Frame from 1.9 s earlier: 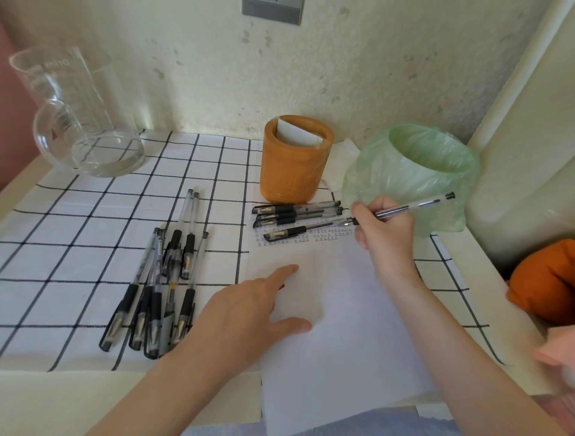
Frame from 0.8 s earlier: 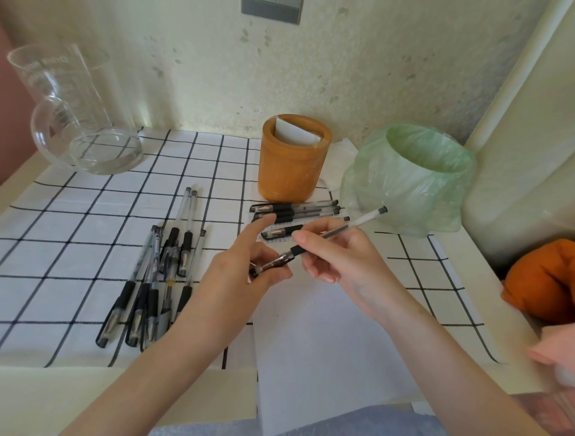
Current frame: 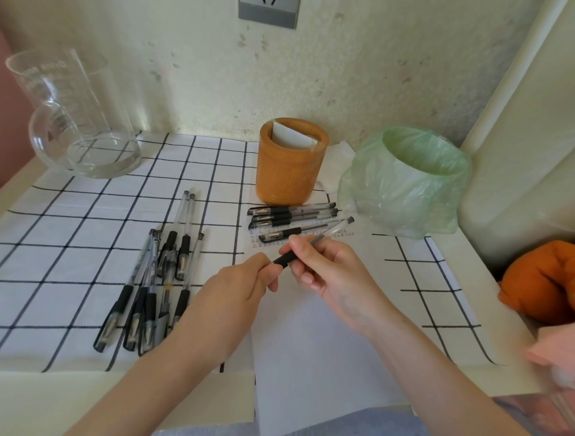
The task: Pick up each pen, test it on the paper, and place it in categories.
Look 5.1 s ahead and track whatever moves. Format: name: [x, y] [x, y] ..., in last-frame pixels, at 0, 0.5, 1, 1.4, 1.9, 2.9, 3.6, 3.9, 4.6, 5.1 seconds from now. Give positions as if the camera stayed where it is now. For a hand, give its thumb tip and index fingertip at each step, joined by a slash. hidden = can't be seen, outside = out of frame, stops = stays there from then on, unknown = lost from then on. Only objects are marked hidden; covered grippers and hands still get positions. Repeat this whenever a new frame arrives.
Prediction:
clear gel pen with black grip and cap: [304, 247] [305, 252] [301, 244] [309, 230] [295, 237] [300, 227] stops
clear gel pen with black grip and cap: [188, 284] [188, 284] [188, 284] [188, 284] [188, 284] [216, 252] [260, 244] [267, 249] [288, 282] [278, 255]
left hand: [274, 254]/[272, 285] [273, 263]/[271, 296] [270, 248]/[274, 280] [248, 240]/[239, 249] [218, 251]/[208, 255] [220, 251]/[208, 254] [259, 247]/[274, 257] [267, 251]/[281, 257] [292, 277]/[292, 278] [286, 258]/[292, 262]
right hand: [294, 240]/[278, 256] [288, 250]/[276, 262] [288, 235]/[269, 254] [304, 210]/[286, 226] [306, 226]/[297, 236] [304, 228]/[293, 229] [304, 235]/[292, 240] [305, 234]/[293, 239] [306, 233]/[292, 239] [295, 213]/[272, 244]

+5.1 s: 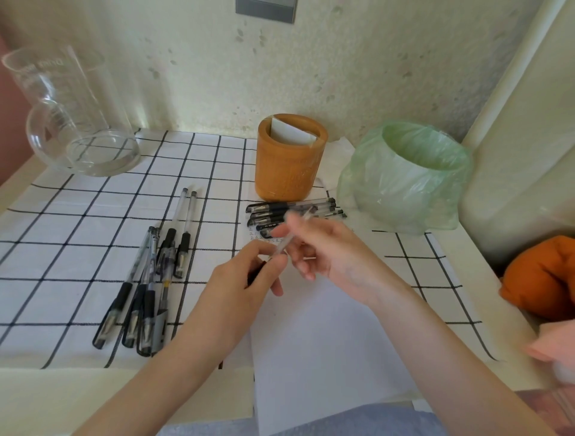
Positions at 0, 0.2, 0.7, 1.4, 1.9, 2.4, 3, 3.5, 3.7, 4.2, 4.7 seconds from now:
clear gel pen with black grip and cap: [276, 252] [289, 238] [299, 236] [300, 236] [368, 197] [381, 213] stops
left hand: [284, 254]/[291, 258] [275, 256]/[281, 260] [286, 248]/[293, 268] [284, 249]/[291, 269] [292, 267]/[285, 257] [302, 306]/[301, 255] stops
right hand: [293, 210]/[270, 240] [301, 208]/[290, 225] [277, 233]/[283, 253] [273, 235]/[287, 254] [347, 185]/[332, 187] [344, 199]/[341, 215] [344, 210]/[347, 231] [342, 211]/[348, 231] [344, 212]/[349, 231] [343, 216]/[354, 231] [344, 214]/[348, 232]

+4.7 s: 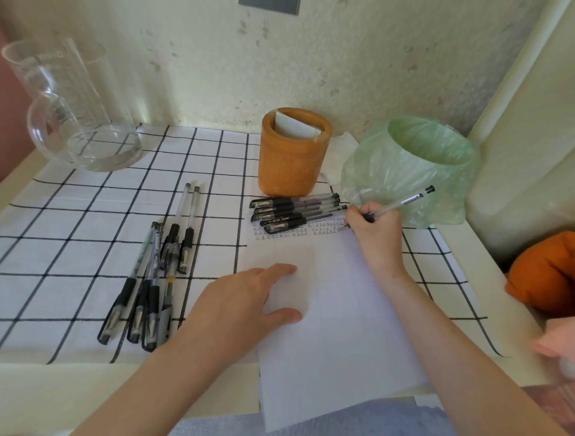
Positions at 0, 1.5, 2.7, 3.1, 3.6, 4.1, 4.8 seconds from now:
clear gel pen with black grip and cap: [386, 209] [381, 202] [311, 231] [310, 235] [300, 223] [299, 207] [299, 210]
clear gel pen with black grip and cap: [189, 229] [189, 229] [189, 229] [189, 229] [189, 229] [189, 229] [202, 233]
left hand: [305, 301]/[302, 252] [268, 249]/[278, 207] [280, 251]/[268, 283] [281, 256]/[269, 288] [272, 240]/[254, 260] [202, 243]/[173, 235] [191, 243]/[173, 256]
right hand: [349, 210]/[353, 228] [347, 179]/[334, 209] [293, 223]/[278, 241] [289, 231]/[277, 247] [287, 224]/[282, 240] [312, 202]/[293, 210] [301, 221]/[283, 228]

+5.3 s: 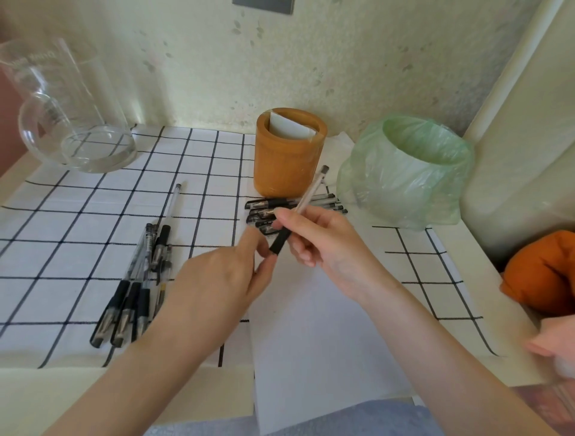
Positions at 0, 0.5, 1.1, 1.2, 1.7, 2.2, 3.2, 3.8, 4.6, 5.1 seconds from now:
clear gel pen with black grip and cap: [290, 223] [306, 237] [384, 201] [385, 208] [387, 210] stops
left hand: [276, 254]/[259, 256] [295, 250]/[297, 263] [304, 284]/[295, 239] [310, 294]/[302, 235] [302, 297]/[300, 247] stops
right hand: [278, 210]/[271, 228] [279, 234]/[295, 247] [357, 187]/[339, 197] [346, 190]/[344, 210] [352, 206]/[359, 229] [350, 208]/[356, 225] [351, 213]/[358, 230] [350, 212]/[358, 228] [352, 212]/[358, 225] [351, 214]/[363, 226]

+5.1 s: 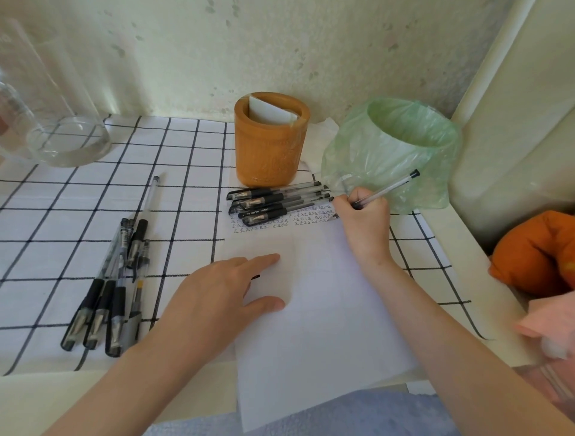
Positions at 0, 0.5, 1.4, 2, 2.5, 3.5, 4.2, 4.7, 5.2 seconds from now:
clear gel pen with black grip and cap: [374, 198] [376, 197] [375, 196] [376, 196] [383, 197] [334, 222] [298, 228] [296, 227] [290, 229]
left hand: [287, 289]/[285, 240] [289, 289]/[287, 239] [289, 289]/[287, 239] [288, 288]/[288, 238] [288, 289]/[286, 238] [282, 259]/[261, 185] [278, 252]/[260, 261] [278, 248]/[264, 255] [283, 240]/[268, 240]
right hand: [338, 202]/[350, 213] [342, 197]/[348, 216] [340, 198]/[346, 213] [340, 201]/[348, 215] [343, 194]/[357, 210] [296, 212]/[325, 229] [286, 221]/[275, 233] [284, 221]/[271, 231] [285, 241]/[280, 221]

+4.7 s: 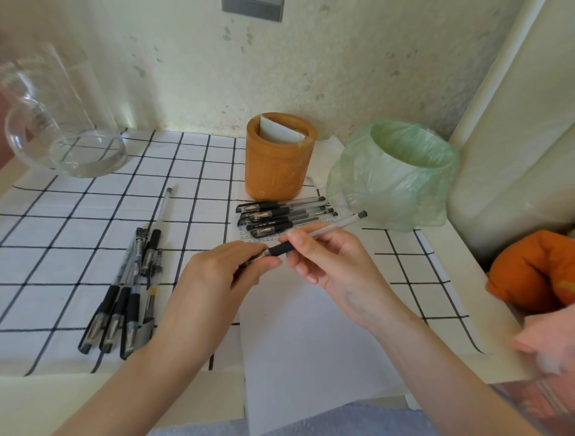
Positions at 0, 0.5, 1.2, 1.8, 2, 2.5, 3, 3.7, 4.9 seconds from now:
clear gel pen with black grip and cap: [304, 241] [298, 243] [402, 124] hidden hidden hidden hidden hidden hidden
retractable pen with grey grip: [150, 305] [150, 305] [150, 305] hidden hidden hidden [243, 298] [336, 260] [383, 214]
left hand: [287, 260]/[272, 266] [293, 253]/[278, 252] [274, 241]/[283, 241] [222, 261]/[224, 255] [200, 286]/[208, 269] [165, 285]/[195, 246] [237, 226]/[223, 180] [281, 291]/[292, 270] [291, 317]/[298, 261]
right hand: [293, 235]/[280, 244] [293, 254]/[288, 235] [397, 119]/[403, 111] [293, 258]/[282, 257] [283, 257]/[272, 258] [282, 252]/[269, 250] [240, 261]/[223, 253] [353, 193]/[358, 225] [339, 201]/[349, 228]

